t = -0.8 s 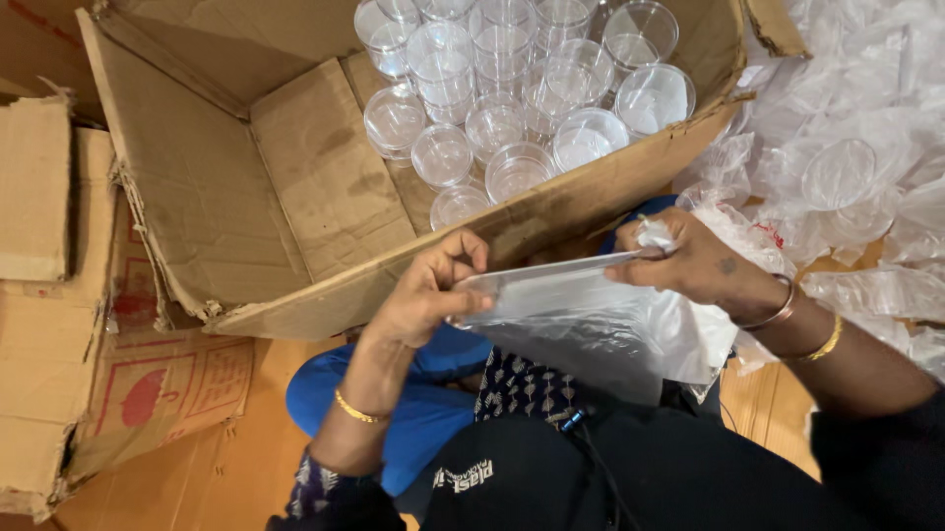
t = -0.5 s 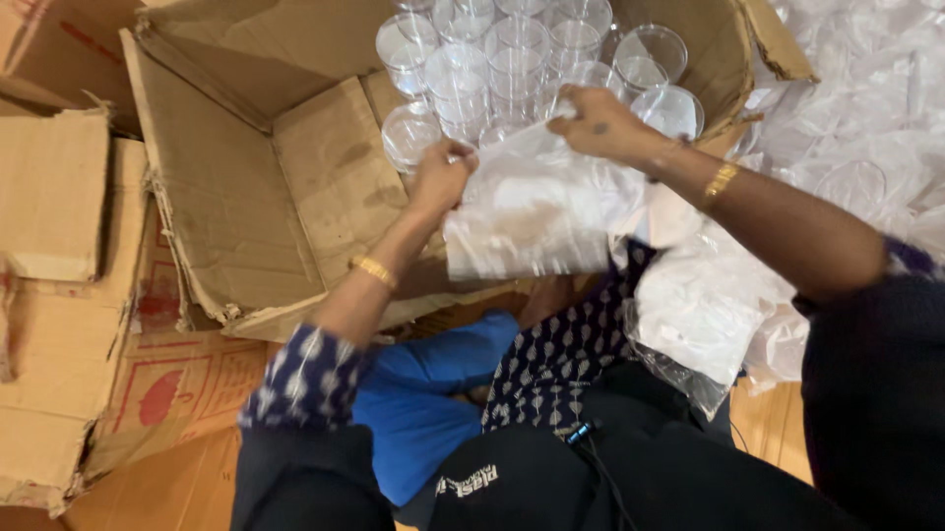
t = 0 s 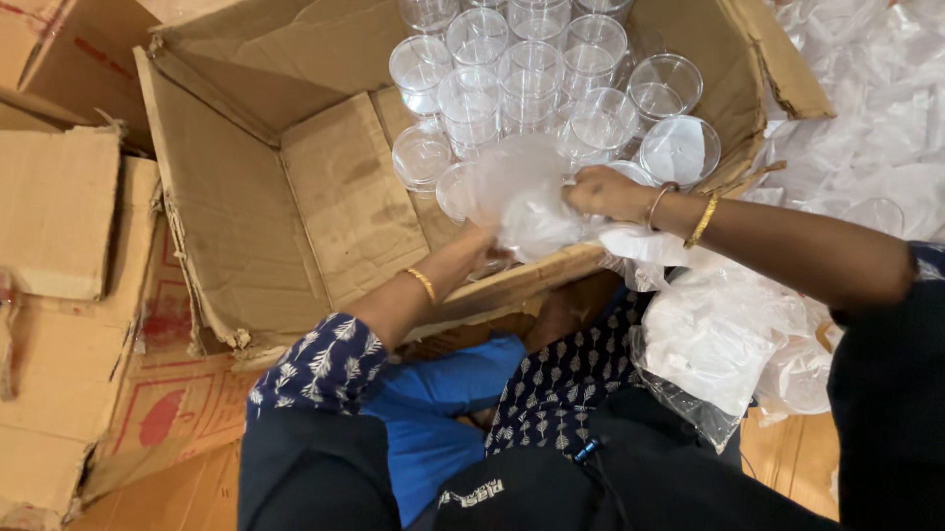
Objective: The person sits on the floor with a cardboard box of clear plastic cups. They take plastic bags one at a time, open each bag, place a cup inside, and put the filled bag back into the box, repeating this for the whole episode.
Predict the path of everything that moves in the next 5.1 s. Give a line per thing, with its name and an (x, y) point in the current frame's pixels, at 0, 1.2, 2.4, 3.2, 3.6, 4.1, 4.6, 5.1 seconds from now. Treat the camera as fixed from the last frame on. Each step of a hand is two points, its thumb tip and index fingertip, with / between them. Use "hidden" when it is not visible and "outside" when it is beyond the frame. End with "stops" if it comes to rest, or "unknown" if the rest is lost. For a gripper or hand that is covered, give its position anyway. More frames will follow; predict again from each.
clear plastic bag: (529, 199) (582, 332) (841, 202) hidden hidden hidden hidden hidden
clear plastic cup: (537, 224) (599, 305) (840, 213) hidden hidden hidden hidden hidden
clear plastic bag: hidden hidden hidden (704, 294) (665, 308) (649, 323) (651, 337) (639, 335)
clear plastic cup: (614, 192) (614, 192) (614, 192) (614, 192) (635, 168) stops
left hand: (505, 207)/(505, 205) (552, 267)/(562, 255) (488, 178)/(470, 148) (475, 213)/(461, 149) (638, 196)/(629, 136) (657, 252)/(654, 245) (655, 267)/(642, 259) (601, 260)/(605, 271)
right hand: (558, 194)/(569, 194) (645, 257)/(641, 264) (883, 167)/(905, 150) (739, 262)/(766, 251) (697, 262)/(721, 258) (665, 251)/(678, 256) (671, 259)/(691, 253) (677, 254)/(668, 266)

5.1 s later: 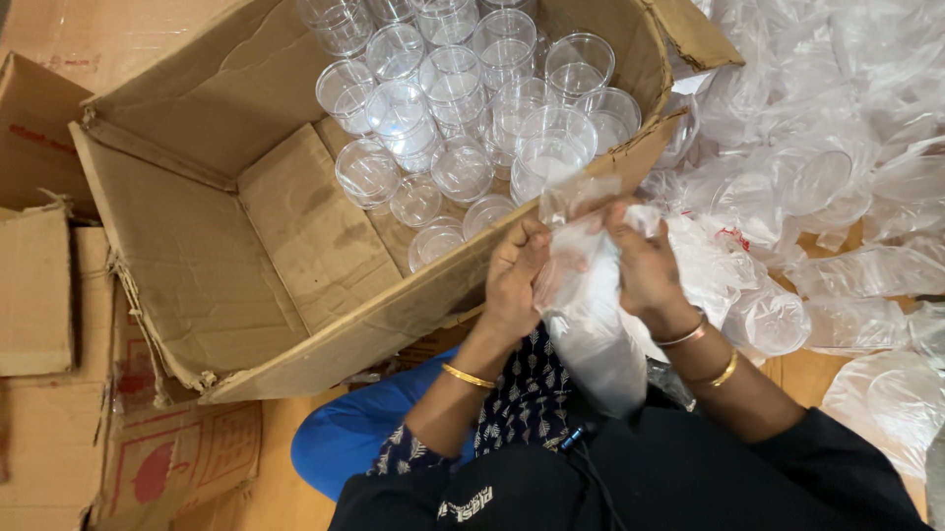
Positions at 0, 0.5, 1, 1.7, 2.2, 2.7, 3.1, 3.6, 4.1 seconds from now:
clear plastic bag: (591, 302) (619, 264) (565, 138) (614, 284) hidden hidden hidden hidden hidden
clear plastic cup: (554, 150) (554, 150) (554, 164) (611, 317) hidden hidden hidden hidden hidden
clear plastic bag: hidden hidden hidden hidden hidden (700, 225) (690, 223) (618, 241) (597, 281)
clear plastic cup: hidden hidden hidden (545, 171) (545, 171) (545, 171) (545, 171) (552, 152) (553, 149)
left hand: (541, 237)/(549, 247) (503, 221)/(499, 200) (525, 160)/(514, 159) (577, 263)/(608, 242) (522, 204)/(529, 188) (447, 274)/(448, 225) (439, 276)/(436, 234) (533, 155)/(503, 134) (592, 227)/(583, 226)
right hand: (609, 218)/(605, 230) (656, 191)/(674, 190) (612, 140)/(620, 138) (617, 165)/(605, 152) (849, 107)/(868, 87) (725, 194)/(730, 185) (732, 201)/(744, 189) (651, 206)/(661, 196) (614, 215)/(620, 220)

